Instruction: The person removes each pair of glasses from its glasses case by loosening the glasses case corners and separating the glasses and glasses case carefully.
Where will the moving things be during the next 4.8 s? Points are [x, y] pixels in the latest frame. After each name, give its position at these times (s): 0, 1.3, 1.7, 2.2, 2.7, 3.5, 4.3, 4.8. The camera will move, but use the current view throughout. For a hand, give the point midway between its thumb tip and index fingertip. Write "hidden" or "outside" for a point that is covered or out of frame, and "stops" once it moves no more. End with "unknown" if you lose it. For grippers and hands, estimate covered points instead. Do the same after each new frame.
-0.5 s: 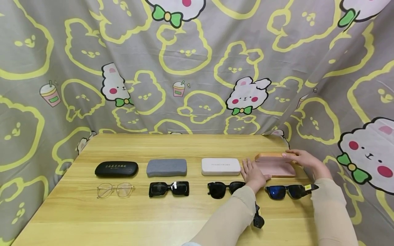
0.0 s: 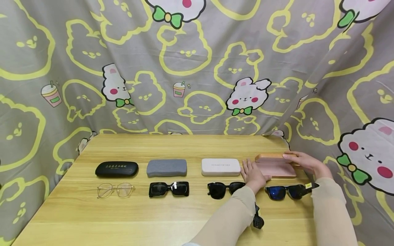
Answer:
right hand: [286, 155] [287, 160] [287, 160] [287, 161] [287, 162] stops

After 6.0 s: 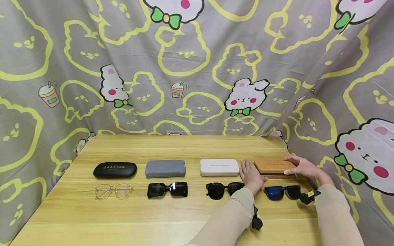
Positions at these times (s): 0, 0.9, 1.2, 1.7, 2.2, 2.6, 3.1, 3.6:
right hand: [285, 167] [285, 168] [285, 168] [284, 169] [284, 170] [283, 167] [283, 161] [279, 155]

